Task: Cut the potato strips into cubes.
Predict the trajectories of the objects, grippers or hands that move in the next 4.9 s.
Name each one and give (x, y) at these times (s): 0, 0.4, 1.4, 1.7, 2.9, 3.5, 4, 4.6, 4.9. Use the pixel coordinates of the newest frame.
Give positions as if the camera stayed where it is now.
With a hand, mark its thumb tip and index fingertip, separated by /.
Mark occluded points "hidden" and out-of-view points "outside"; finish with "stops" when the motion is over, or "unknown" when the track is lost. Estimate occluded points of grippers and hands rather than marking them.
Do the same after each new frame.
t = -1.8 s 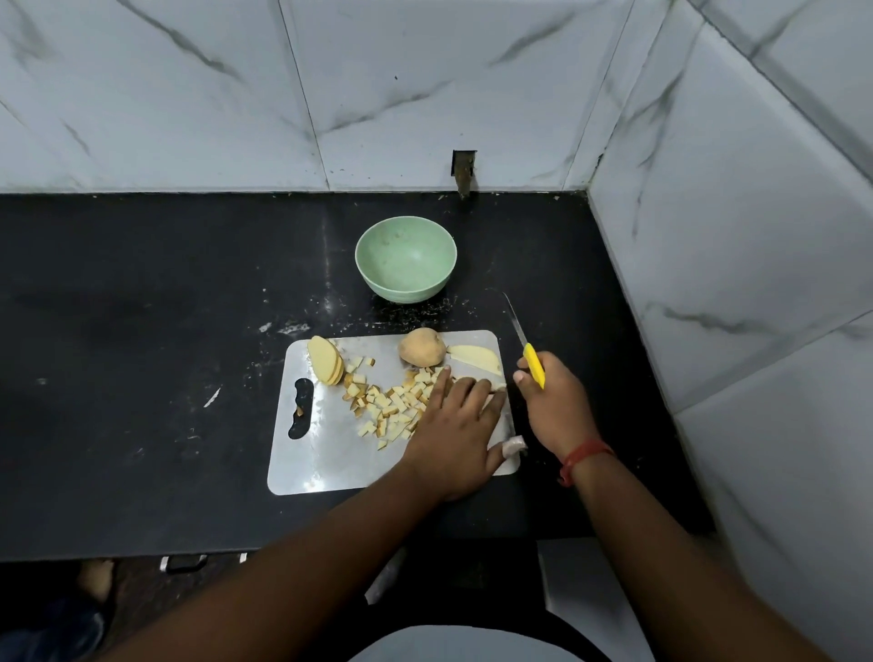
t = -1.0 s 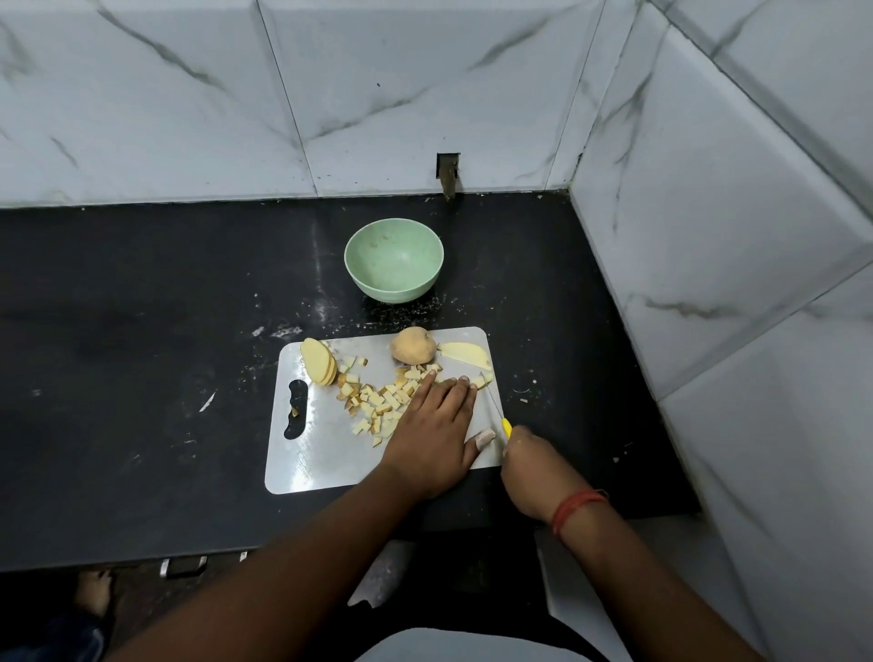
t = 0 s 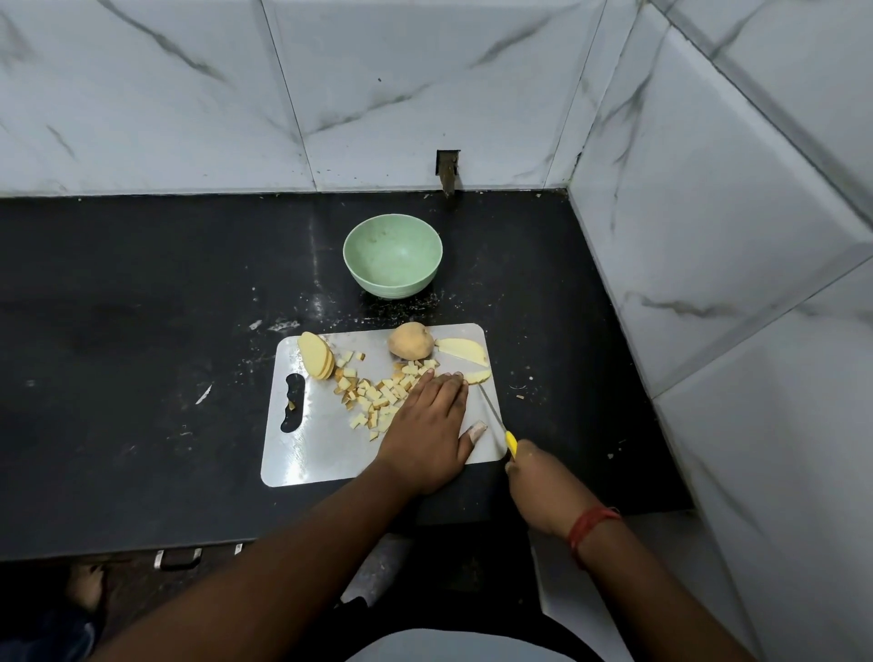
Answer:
yellow-handled knife: (503, 429) (491, 414) (486, 408) (487, 406) (480, 406) (481, 412) (482, 421) (533, 386) (529, 389)
left hand: (478, 421)/(458, 382) (471, 418)/(451, 381) (467, 414)/(448, 380) (466, 413)/(449, 380) (461, 413)/(446, 382) (454, 417)/(438, 383) (458, 416)/(438, 382) (504, 415)/(497, 377) (468, 414)/(457, 382)
right hand: (512, 462)/(517, 475) (502, 448)/(503, 445) (500, 439)/(500, 440) (500, 434)/(500, 435) (495, 440)/(495, 439) (494, 442)/(495, 445) (496, 451)/(495, 456) (526, 424)/(520, 430) (525, 427)/(519, 436)

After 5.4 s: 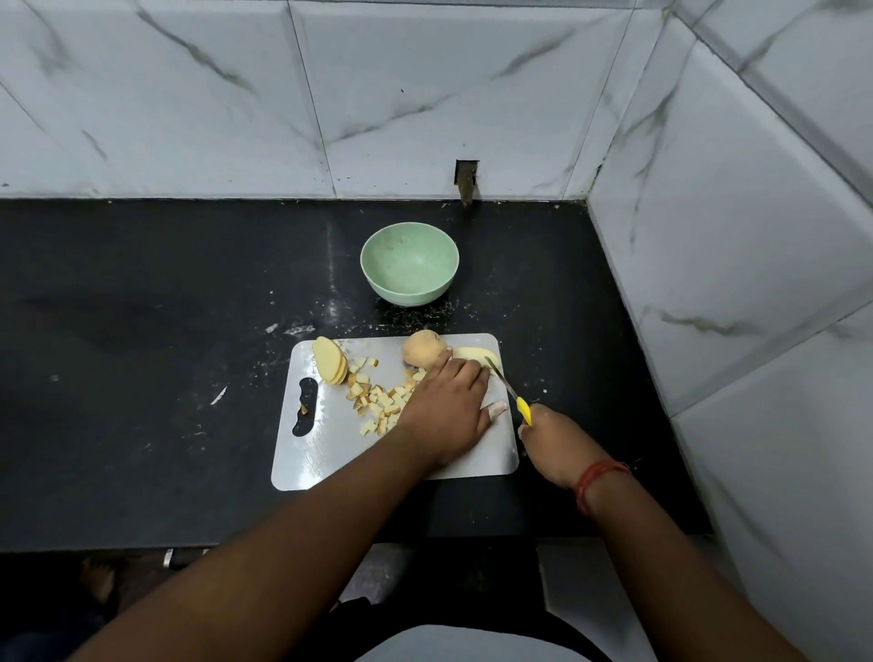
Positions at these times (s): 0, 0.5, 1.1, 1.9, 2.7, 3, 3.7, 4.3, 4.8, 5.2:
yellow-handled knife: (514, 394) (528, 402) (518, 419) (504, 408) (509, 423) (500, 414) (514, 421) (494, 416) (495, 420) (506, 435)
left hand: (499, 401)/(480, 364) (496, 407)/(475, 371) (484, 416)/(466, 377) (486, 418)/(465, 380) (486, 423)/(473, 378) (476, 418)/(458, 383) (481, 418)/(466, 379) (476, 415)/(463, 381) stops
right hand: (525, 424)/(527, 434) (530, 431)/(532, 442) (528, 453)/(529, 459) (518, 441)/(516, 445) (521, 456)/(520, 462) (513, 445)/(512, 449) (524, 451)/(527, 461) (507, 449)/(505, 450) (506, 449)/(506, 453) (512, 470)/(512, 479)

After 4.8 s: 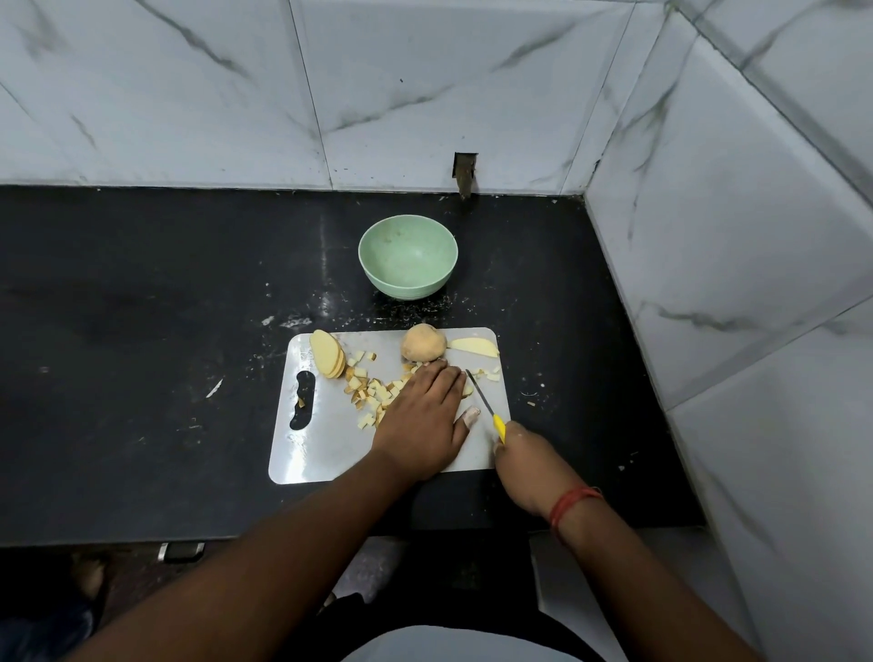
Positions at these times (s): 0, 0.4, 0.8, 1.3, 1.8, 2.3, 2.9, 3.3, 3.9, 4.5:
yellow-handled knife: (492, 414) (504, 429) (539, 393) (528, 388) (510, 373) (491, 368) (524, 389) (528, 384) (524, 385) (515, 405)
long potato strip: (473, 351) (473, 351) (473, 351) (490, 351) (483, 350) (486, 360) (478, 362) (477, 361) (485, 362) (474, 374)
left hand: (471, 407)/(456, 373) (470, 407)/(454, 375) (515, 413)/(501, 375) (497, 392)/(477, 355) (498, 387)/(475, 360) (482, 383)/(466, 369) (486, 408)/(468, 372) (506, 424)/(503, 383) (494, 409)/(478, 358) (474, 419)/(451, 382)
right hand: (504, 443)/(504, 446) (511, 464)/(510, 472) (535, 432)/(528, 439) (532, 419)/(532, 430) (524, 399)/(521, 405) (513, 393)/(507, 401) (528, 417)/(525, 427) (528, 415)/(527, 426) (526, 415)/(523, 424) (519, 432)/(522, 437)

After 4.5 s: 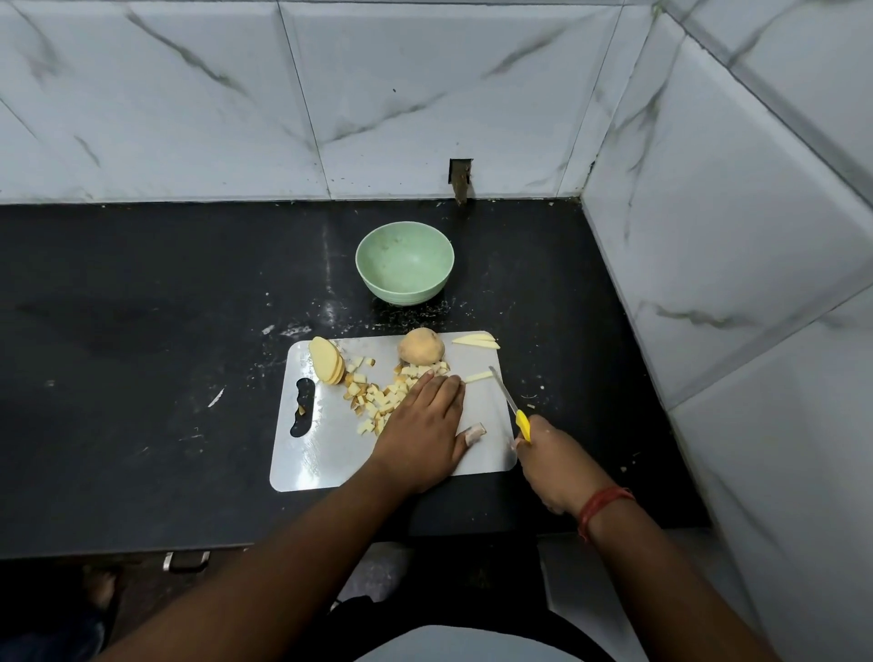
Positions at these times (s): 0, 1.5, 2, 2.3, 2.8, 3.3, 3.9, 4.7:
yellow-handled knife: (514, 408) (496, 416) (498, 429) (493, 418) (487, 427) (481, 418) (523, 409) (544, 393)
left hand: (474, 423)/(450, 387) (471, 418)/(456, 382) (474, 421)/(461, 385) (466, 419)/(451, 386) (465, 418)/(454, 385) (461, 416)/(452, 382) (457, 409)/(449, 386) (503, 393)/(484, 356)
right hand: (519, 435)/(522, 440) (509, 450)/(509, 449) (507, 464)/(508, 461) (502, 447)/(505, 450) (500, 462)/(500, 454) (495, 451)/(495, 448) (521, 444)/(523, 457) (538, 425)/(540, 440)

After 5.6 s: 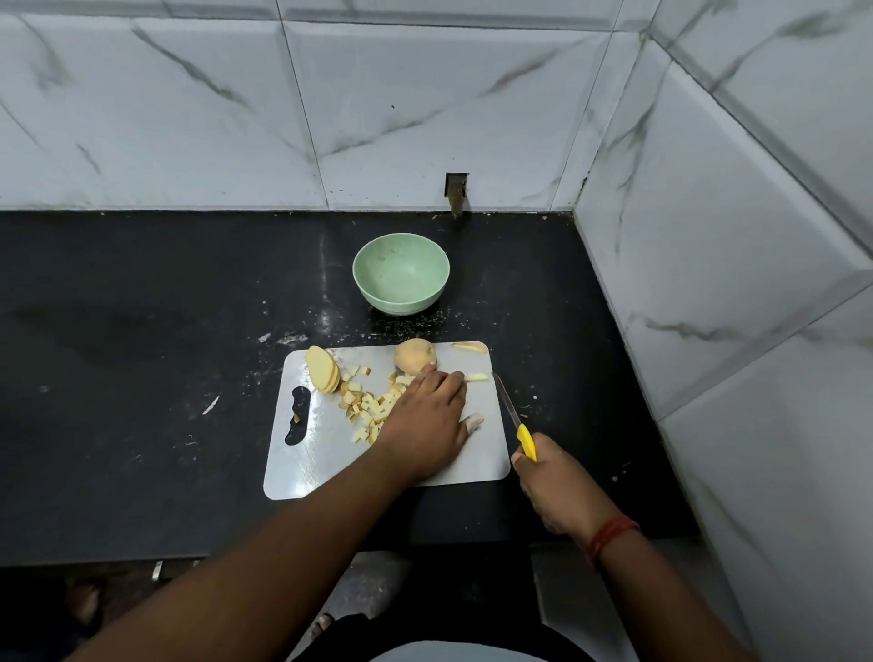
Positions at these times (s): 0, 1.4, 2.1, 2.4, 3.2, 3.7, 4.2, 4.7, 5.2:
yellow-handled knife: (516, 419) (495, 407) (492, 409) (502, 420) (496, 413) (483, 415) (484, 412) (480, 420) (474, 415)
right hand: (514, 450)/(517, 462) (503, 439)/(503, 435) (504, 440)/(503, 437) (511, 451)/(512, 457) (503, 442)/(504, 448) (495, 450)/(493, 448) (493, 439)/(494, 440) (495, 453)/(493, 449) (486, 447)/(485, 441)

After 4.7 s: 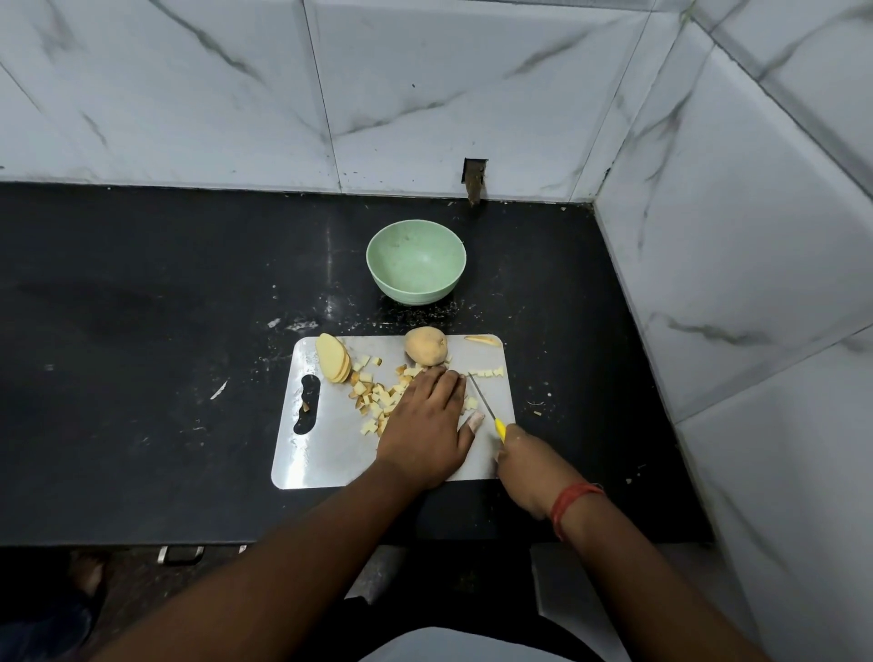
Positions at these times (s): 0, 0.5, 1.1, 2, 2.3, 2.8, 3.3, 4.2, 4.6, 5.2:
yellow-handled knife: (492, 416) (487, 411) (517, 414) (546, 399) (546, 396) (539, 402) (514, 410) (517, 425) (505, 406) (512, 427)
potato strip with skin: (482, 340) (482, 340) (482, 340) (482, 340) (492, 340) (493, 377) (484, 376) stops
left hand: (475, 412)/(455, 377) (471, 410)/(454, 380) (470, 413)/(455, 382) (498, 418)/(473, 387) (510, 377)/(490, 337) (502, 410)/(492, 370) (489, 416)/(473, 379) stops
right hand: (507, 451)/(505, 446) (498, 444)/(497, 438) (515, 447)/(512, 455) (537, 433)/(534, 446) (537, 432)/(534, 445) (533, 432)/(530, 440) (514, 440)/(520, 437) (526, 462)/(524, 459) (517, 442)/(515, 429) (523, 465)/(519, 457)

